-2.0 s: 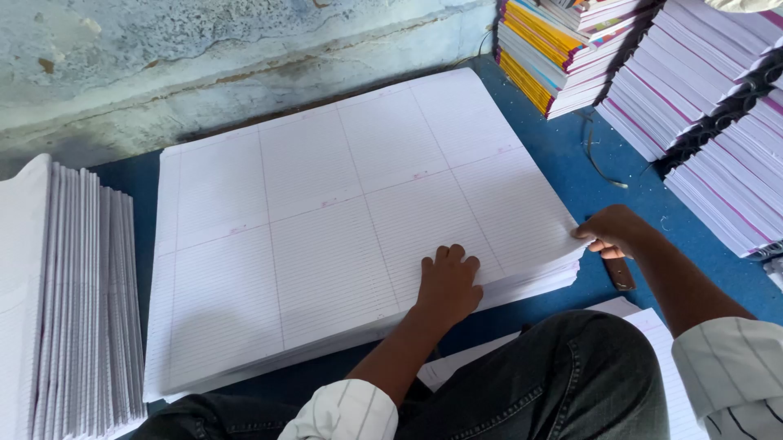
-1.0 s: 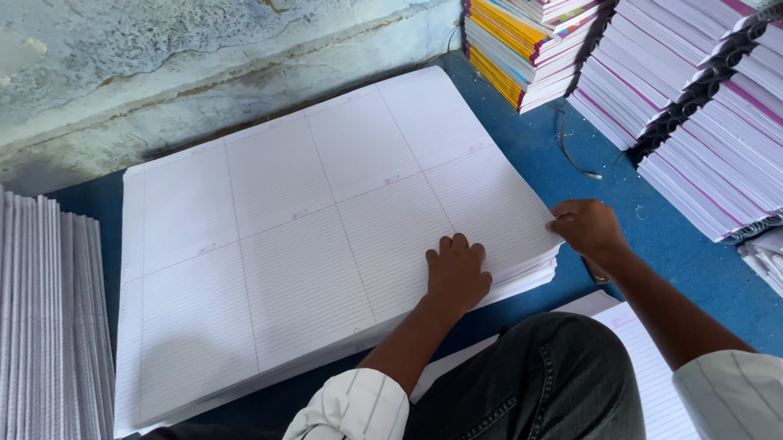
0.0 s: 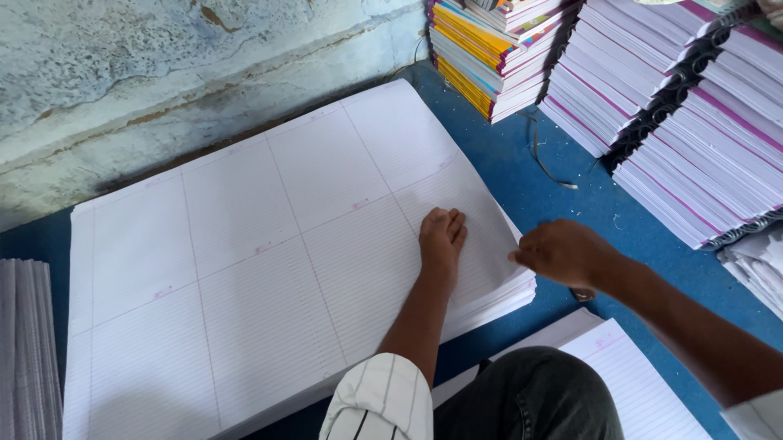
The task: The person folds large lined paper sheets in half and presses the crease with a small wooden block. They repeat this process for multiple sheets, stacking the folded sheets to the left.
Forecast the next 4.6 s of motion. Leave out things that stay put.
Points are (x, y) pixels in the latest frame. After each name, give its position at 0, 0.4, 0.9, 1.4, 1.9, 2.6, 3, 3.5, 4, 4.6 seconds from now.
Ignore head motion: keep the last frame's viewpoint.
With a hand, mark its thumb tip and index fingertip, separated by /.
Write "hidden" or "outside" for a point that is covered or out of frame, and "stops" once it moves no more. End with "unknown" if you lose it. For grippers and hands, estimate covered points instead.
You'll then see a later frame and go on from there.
left hand: (444, 211)/(443, 207) (421, 194)/(428, 195) (403, 184)/(412, 191) (402, 173)/(411, 180) (437, 164)/(412, 175) (436, 172)/(417, 176) (442, 192)/(411, 160) (448, 176)/(439, 175) (445, 177)/(442, 174) (439, 193)/(412, 162)
right hand: (512, 254)/(518, 257) (510, 272)/(513, 268) (513, 276)/(522, 280) (515, 285)/(517, 287) stops

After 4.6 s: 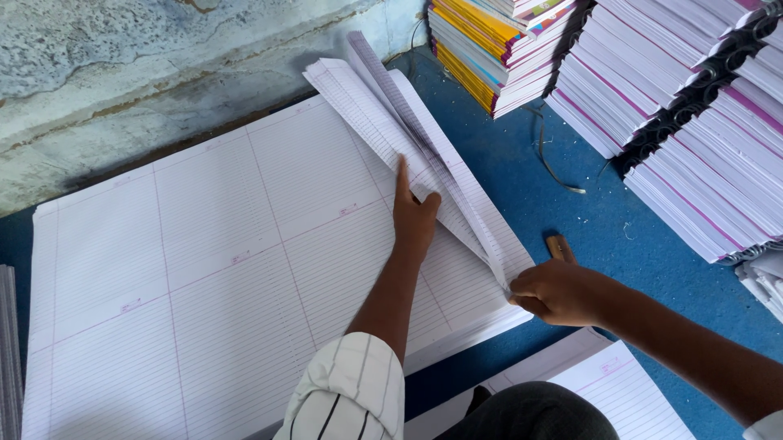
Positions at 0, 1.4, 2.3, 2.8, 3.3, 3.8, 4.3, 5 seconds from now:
bunch of large lined paper sheets: (269, 248) (270, 245) (271, 246) (272, 248) (270, 246) (270, 245) (249, 253) (280, 256)
left hand: (435, 199)/(406, 163) (437, 181)/(436, 190) (412, 166)/(391, 167) (532, 298)/(503, 219) (513, 320)/(493, 236) (528, 302)/(493, 246) (416, 169)/(420, 193) (266, 227)/(262, 235)
right hand: (516, 306)/(515, 305) (496, 239)/(524, 244) (487, 177)/(484, 195) (492, 192)/(489, 187) (494, 191)/(495, 187) (495, 199)/(506, 202) (427, 194)/(439, 195) (274, 275)/(311, 269)

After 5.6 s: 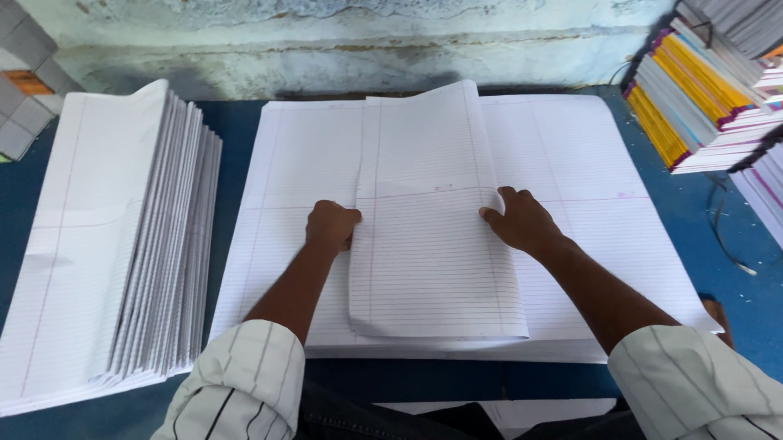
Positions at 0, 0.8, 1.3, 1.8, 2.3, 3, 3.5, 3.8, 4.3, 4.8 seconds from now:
bunch of large lined paper sheets: (422, 214) (347, 215) (341, 219) (346, 220) (347, 219) (346, 220) (350, 220) (351, 216) (345, 219) (344, 217)
left hand: (359, 216)/(352, 222) (259, 226)/(249, 228) (252, 227)/(242, 229) (255, 227)/(246, 229) (253, 227)/(246, 231) (249, 229)/(248, 232) (274, 223)/(266, 220) (305, 232)/(281, 217) (314, 230)/(311, 202) (332, 242)/(344, 190)
right hand: (483, 210)/(505, 193) (419, 220)/(441, 183) (417, 218)/(439, 181) (419, 216)/(441, 181) (424, 196)/(442, 174) (424, 211)/(441, 178) (422, 211)/(437, 180) (441, 189)/(453, 177) (579, 208)/(581, 205) (688, 285)/(698, 279)

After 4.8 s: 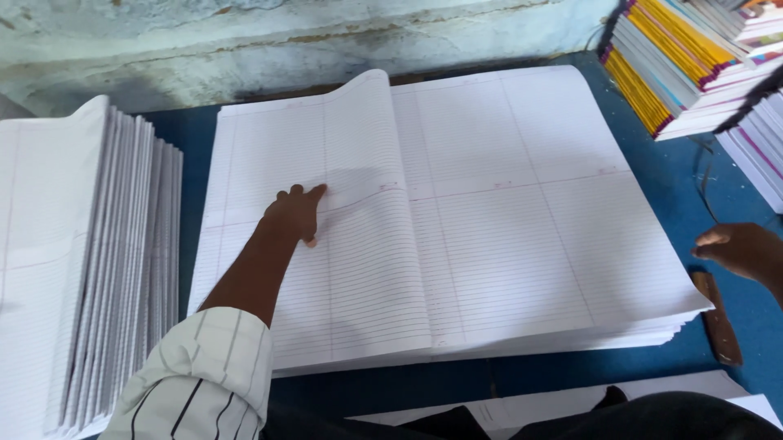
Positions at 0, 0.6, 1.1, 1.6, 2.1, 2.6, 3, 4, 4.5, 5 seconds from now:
small flat wooden block: (717, 318) (721, 321) (710, 206) (459, 182) (418, 243) (421, 210) (416, 158) (405, 96) (400, 111) (411, 166)
left hand: (310, 247)/(318, 191) (320, 245)/(327, 193) (331, 244)/(327, 193) (336, 243)/(343, 194) (337, 245)/(345, 195) (338, 246)/(345, 195) (339, 247)/(344, 198) (331, 248)/(343, 200) (334, 253)/(341, 201) (340, 249)/(344, 199)
right hand: (688, 251)/(699, 243) (694, 319)/(723, 308) (697, 203)/(710, 200) (458, 185)/(447, 163) (421, 252)/(403, 230) (426, 219)/(413, 195) (418, 168)/(413, 147) (406, 105)/(410, 84) (405, 122)/(402, 101) (417, 176)/(411, 155)

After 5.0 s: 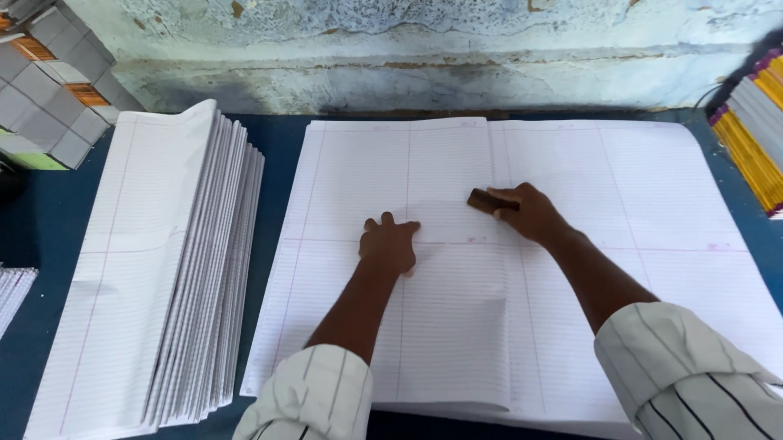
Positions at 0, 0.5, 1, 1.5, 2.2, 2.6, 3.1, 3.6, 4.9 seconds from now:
bunch of large lined paper sheets: (391, 247) (388, 243) (390, 238) (389, 240) (389, 239) (393, 237) (394, 238) (429, 238) (434, 244)
small flat wooden block: (495, 205) (498, 275) (506, 336) (517, 384) (609, 286) (618, 275) (631, 283) stops
left hand: (406, 276)/(416, 225) (406, 268)/(401, 230) (408, 265)/(388, 239) (408, 266)/(388, 238) (409, 263)/(390, 231) (410, 262)/(392, 229) (409, 261)/(391, 234) (342, 243)/(324, 242) (356, 242)/(354, 237)
right hand: (495, 215)/(490, 191) (499, 281)/(482, 256) (512, 338)/(489, 319) (521, 383)/(497, 366) (594, 276)/(591, 252) (599, 263)/(607, 253) (494, 235)/(512, 236) (528, 231)/(531, 242) (455, 240)/(470, 229)

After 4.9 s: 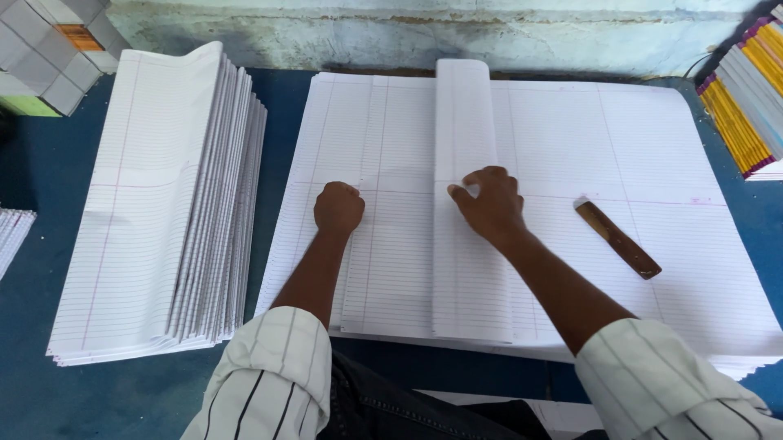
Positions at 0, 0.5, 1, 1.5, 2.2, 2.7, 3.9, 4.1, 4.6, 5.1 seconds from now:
bunch of large lined paper sheets: (434, 202) (429, 201) (413, 197) stops
small flat wooden block: (618, 238) (618, 238) (618, 238) (618, 238) (618, 238) (618, 238) (618, 238) (617, 238) (614, 237) (494, 191)
left hand: (356, 201)/(355, 196) (359, 199)/(357, 198) (371, 202)/(361, 197) (369, 204)/(361, 198) (365, 204)/(361, 198) (363, 205)/(362, 199) (375, 195)/(374, 195) (377, 202)/(375, 199) (388, 223)/(379, 198) (390, 225)/(380, 190)
right hand: (456, 195)/(470, 186) (467, 198)/(482, 170) (441, 201)/(456, 165) (424, 206)/(443, 166) (418, 214)/(440, 169) unknown

